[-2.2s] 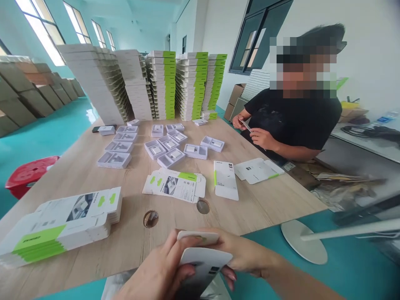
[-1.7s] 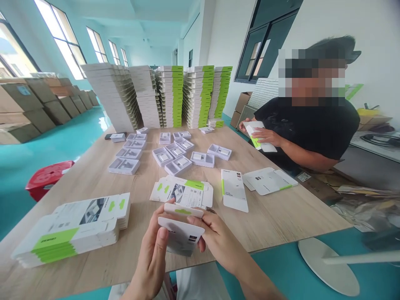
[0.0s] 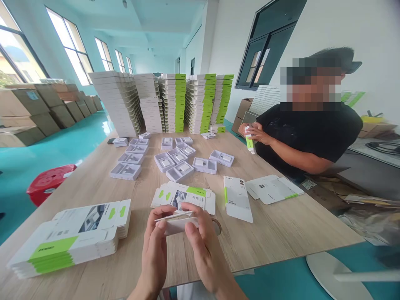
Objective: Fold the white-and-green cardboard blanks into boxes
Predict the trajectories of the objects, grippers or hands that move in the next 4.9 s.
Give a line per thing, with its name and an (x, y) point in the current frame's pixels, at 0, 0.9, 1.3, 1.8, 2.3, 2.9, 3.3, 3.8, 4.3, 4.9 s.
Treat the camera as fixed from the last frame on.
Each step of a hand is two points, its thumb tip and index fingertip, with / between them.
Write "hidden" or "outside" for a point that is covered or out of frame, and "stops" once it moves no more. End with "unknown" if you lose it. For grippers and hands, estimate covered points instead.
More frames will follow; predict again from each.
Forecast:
white-and-green cardboard box: (178, 223) (184, 221) (182, 214) (179, 208) (181, 211) (187, 232) (190, 242) (213, 218) (241, 197) (234, 178)
white-and-green cardboard box: (184, 197) (184, 197) (184, 197) (184, 197) (184, 197) (184, 197) (184, 197) (184, 197) (194, 194) (208, 221)
left hand: (163, 216)/(170, 211) (178, 214)/(180, 214) (174, 207)/(177, 207) (171, 202)/(175, 199) (181, 214)/(176, 201) (179, 205)/(182, 198) (191, 221)/(186, 208) (188, 216)/(189, 212) (191, 205)/(196, 193) (184, 233)/(198, 226)
right hand: (190, 216)/(182, 207) (195, 204)/(185, 203) (191, 205)/(184, 202) (188, 202)/(181, 200) (195, 200)/(185, 198) (196, 200)/(191, 192) (199, 199)/(196, 190) (221, 212)/(214, 210) (230, 203)/(239, 192) (216, 211)/(209, 211)

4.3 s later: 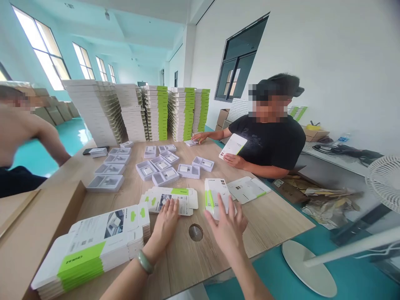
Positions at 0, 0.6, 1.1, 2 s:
white-and-green cardboard box: (216, 198) (206, 181) stops
white-and-green cardboard box: (175, 201) (183, 224) (160, 234) (174, 267)
left hand: (174, 213)/(179, 200) (165, 242)/(179, 233) (159, 237)/(173, 223) outside/(188, 266)
right hand: (208, 206)/(217, 194) (195, 215)/(190, 216) (173, 295)/(166, 259) (182, 269)/(183, 251)

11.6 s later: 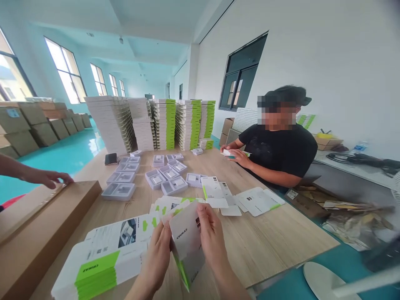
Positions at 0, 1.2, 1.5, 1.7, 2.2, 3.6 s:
white-and-green cardboard box: (188, 242) (192, 235) (191, 231) (188, 237) (187, 237) (181, 223)
left hand: (175, 223)/(180, 217) (191, 217)/(192, 217) (185, 218)/(188, 209) (190, 216)/(191, 208) (180, 232)/(186, 224) (171, 218)/(175, 217)
right hand: (201, 203)/(193, 214) (209, 213)/(196, 216) (206, 212)/(195, 222) (198, 207)/(194, 221) (192, 207)/(189, 208) (190, 214)/(196, 215)

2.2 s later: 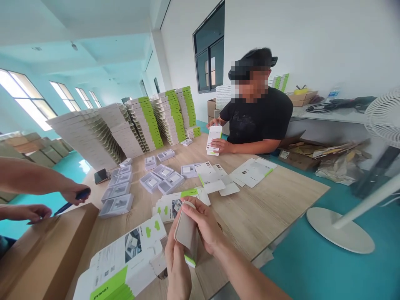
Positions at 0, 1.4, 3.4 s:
white-and-green cardboard box: (188, 233) (179, 221) (188, 212)
left hand: (181, 230)/(185, 219) (168, 220)/(172, 217) (186, 216)/(182, 210)
right hand: (183, 203)/(183, 204) (184, 210)/(191, 209) (198, 198)/(189, 198)

